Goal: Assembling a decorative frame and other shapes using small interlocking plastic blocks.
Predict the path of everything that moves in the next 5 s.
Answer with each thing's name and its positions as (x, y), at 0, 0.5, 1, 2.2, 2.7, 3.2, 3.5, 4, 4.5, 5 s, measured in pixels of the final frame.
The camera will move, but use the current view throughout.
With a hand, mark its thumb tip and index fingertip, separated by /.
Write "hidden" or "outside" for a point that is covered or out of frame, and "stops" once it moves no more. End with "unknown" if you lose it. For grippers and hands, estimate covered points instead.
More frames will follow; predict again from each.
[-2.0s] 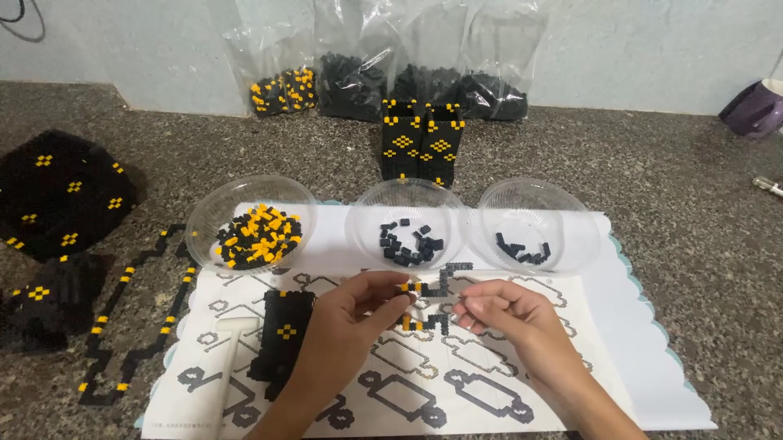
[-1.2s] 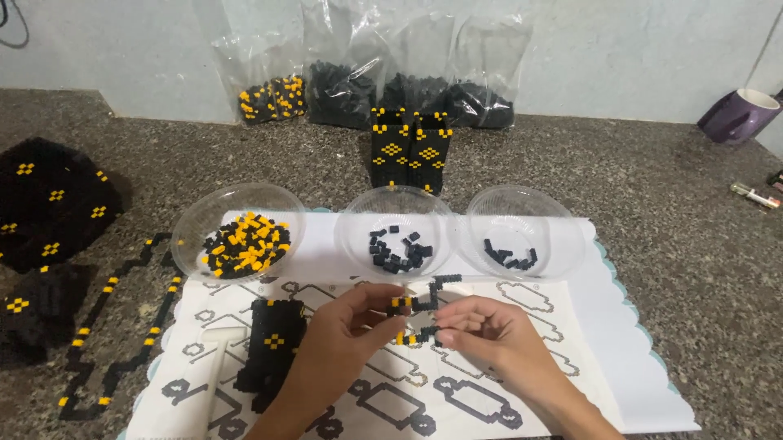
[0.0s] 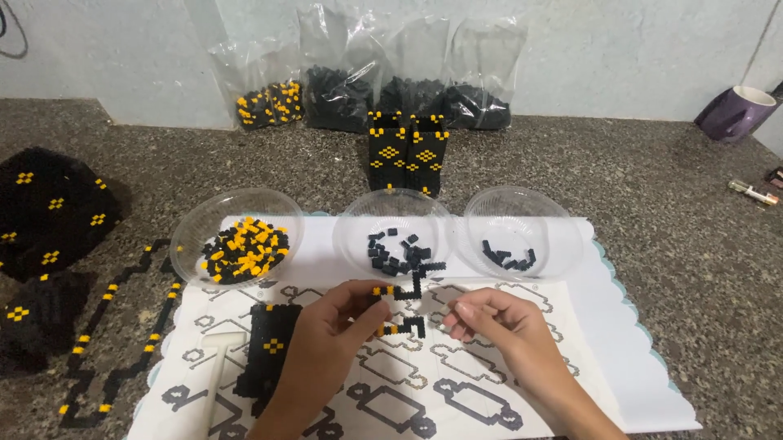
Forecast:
small black and yellow U-shaped block piece: (401, 303) (407, 310) (406, 312) (393, 315) (393, 307) (374, 292) (380, 299) (404, 306) (413, 311) (394, 298)
small flat grey tool: (443, 297) hidden hidden (442, 296) (435, 301) (433, 303) (431, 304) (429, 307) (441, 315) (447, 302)
left hand: (386, 306)/(390, 296) (394, 313)/(395, 301) (393, 312)/(396, 302) (379, 306)/(390, 305) (378, 308)/(381, 299) (358, 292)/(368, 284) (365, 297)/(370, 285) (394, 311)/(396, 292) (401, 318)/(398, 293) (382, 301)/(380, 278)

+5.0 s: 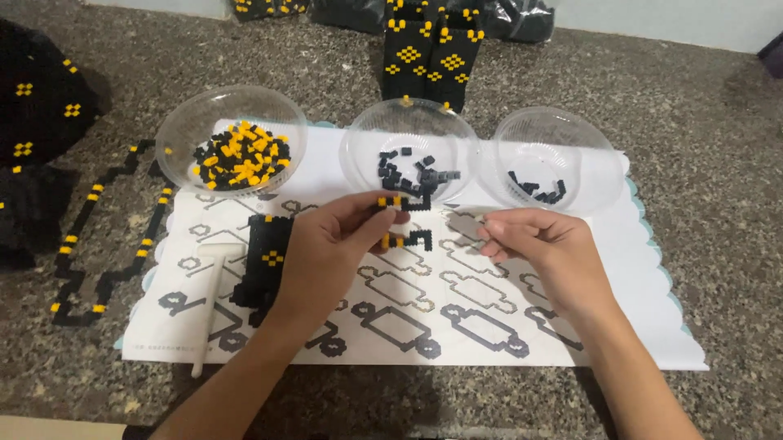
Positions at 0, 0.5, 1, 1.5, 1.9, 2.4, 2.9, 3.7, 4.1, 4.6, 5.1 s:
small black and yellow U-shaped block piece: (407, 215) (405, 216) (437, 241) (430, 231) (433, 231) (425, 243) (496, 271) (541, 281) (574, 289) stops
black rectangular block frame with two end loops: hidden hidden outside outside outside outside outside (454, 309) (448, 292) (436, 288) (429, 279)
left hand: (394, 217)/(393, 192) (394, 220)/(393, 194) (422, 246)/(429, 229) (422, 261)/(430, 239) (418, 259)/(426, 240) outside outside (394, 296)/(402, 273) (413, 249)/(425, 239) (419, 251)/(438, 241) (431, 239)/(455, 232)
right hand: (489, 228)/(483, 220) (482, 232)/(476, 225) (451, 264)/(441, 265) (456, 256)/(444, 259) (454, 260)/(445, 268) (451, 261)/(445, 284) (518, 280)/(537, 308) (560, 227)/(507, 219) (529, 279)/(514, 254) (529, 298)/(506, 281) (556, 319)/(556, 289)

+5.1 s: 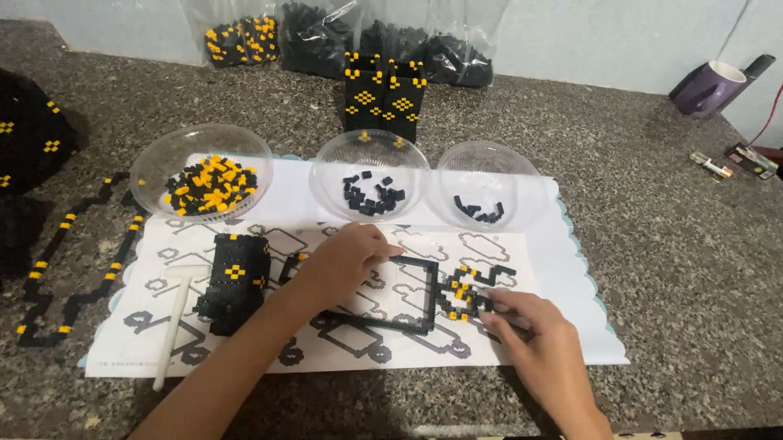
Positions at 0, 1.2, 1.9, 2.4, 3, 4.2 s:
black rectangular block frame with two end loops: (379, 291) (385, 293) (401, 295) (398, 292) (389, 295) (367, 295)
left hand: (381, 255)/(402, 249) (387, 245)/(399, 231) (396, 248)/(414, 235) (399, 246)/(411, 240) (327, 270)/(342, 246) (167, 357)/(140, 313)
right hand: (487, 320)/(488, 295) (486, 325)/(492, 275) (495, 332)/(502, 284) (490, 319)/(494, 283) (484, 324)/(490, 295) (447, 327)/(457, 296)

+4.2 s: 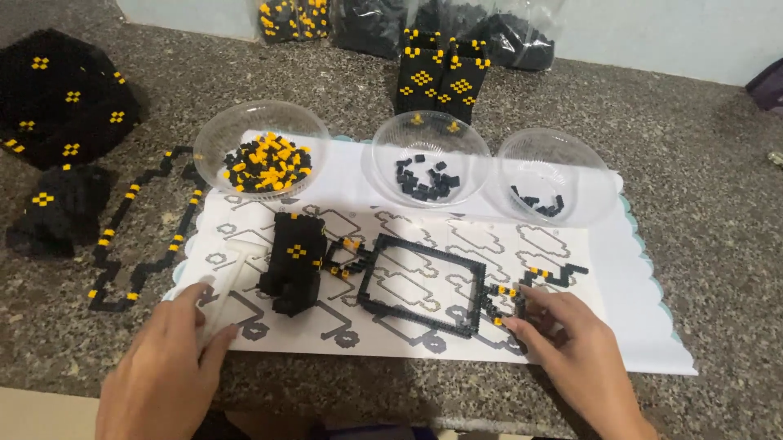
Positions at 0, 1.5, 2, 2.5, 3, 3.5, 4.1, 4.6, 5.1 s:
black rectangular block frame with two end loops: (423, 285) (523, 281) (522, 276) (482, 272) (456, 288) (455, 292) (456, 285) (433, 297) (443, 299)
chunky black block figure with yellow flowers: (295, 260) (295, 260) (283, 267) (78, 269) (254, 165) (347, 65) (341, 92) (348, 98) (346, 103)
small flat grey tool: hidden (543, 363) (519, 360) (493, 356) (465, 351) (465, 352) hidden hidden hidden
left hand: (232, 332)/(207, 287) (353, 300)/(282, 235) (307, 297)/(255, 247) (112, 300)/(58, 258) (267, 228)/(222, 119) (336, 93)/(333, 44) (336, 104)/(327, 86) (335, 119)/(329, 69) (332, 313)/(359, 245)
right hand: (510, 325)/(519, 293) (559, 390)/(552, 378) (560, 384)/(554, 359) (516, 366)/(501, 337) (508, 393)/(487, 357) (485, 357)/(490, 341) (501, 349)/(483, 338) (474, 363)/(458, 354) (482, 365)/(482, 358)

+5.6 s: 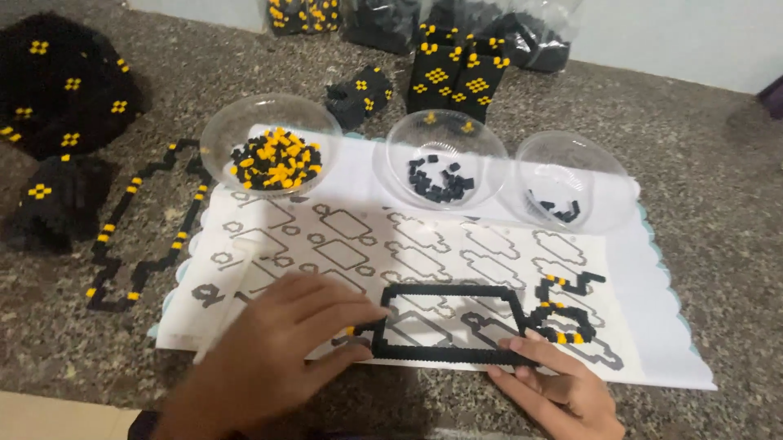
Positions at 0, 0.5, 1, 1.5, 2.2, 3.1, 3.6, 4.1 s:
black rectangular block frame with two end loops: (453, 324) (413, 316) (417, 317) (418, 310) (418, 314) (449, 315) (431, 315) (430, 318)
left hand: (371, 348)/(379, 318) (349, 358)/(341, 323) (350, 355)/(374, 318) (361, 356)/(377, 336) (348, 353)/(371, 335) (373, 371)/(400, 350) (367, 366)/(379, 352) (374, 360)/(375, 349)
right hand: (512, 388)/(497, 361) (462, 393)/(448, 373) (462, 386)/(462, 327) (463, 385)/(461, 327) (498, 319)/(500, 268) (513, 308)/(506, 262) (500, 311)/(497, 265) (491, 331)/(491, 273)

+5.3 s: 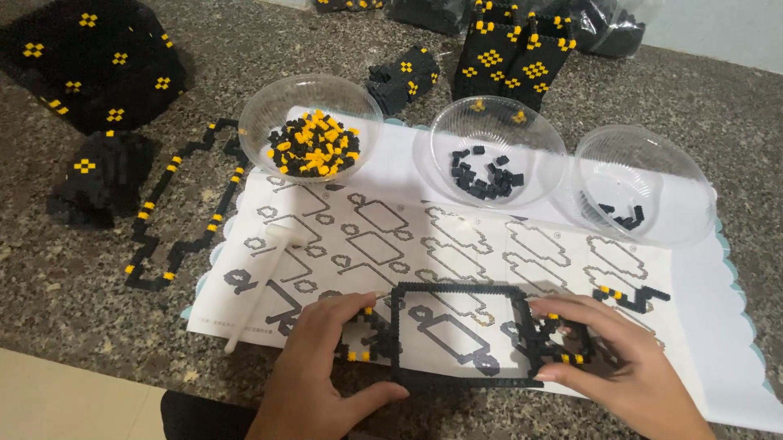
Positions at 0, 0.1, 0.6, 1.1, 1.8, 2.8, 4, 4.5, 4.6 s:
black rectangular block frame with two end loops: (462, 334) (464, 332) (462, 326) (470, 356) (490, 328) (451, 296) (407, 271) (411, 265) (412, 264)
small white plastic mallet: (261, 282) (261, 282) (261, 282) (261, 282) (261, 282) (234, 251) (462, 303) (459, 317) (464, 314)
left hand: (405, 379)/(379, 296) (403, 373)/(378, 293) (401, 370)/(372, 289) (360, 376)/(358, 320) (369, 335)/(365, 299) (212, 333)/(222, 264) (454, 341)/(451, 306) (458, 352)/(455, 317) (458, 355)/(458, 317)
right hand: (538, 372)/(532, 309) (536, 377)/(528, 308) (531, 392)/(520, 314) (556, 401)/(539, 340) (614, 318)/(589, 295) (540, 335)/(551, 275) (499, 331)/(510, 264) (496, 337)/(506, 267) (494, 337)/(504, 267)

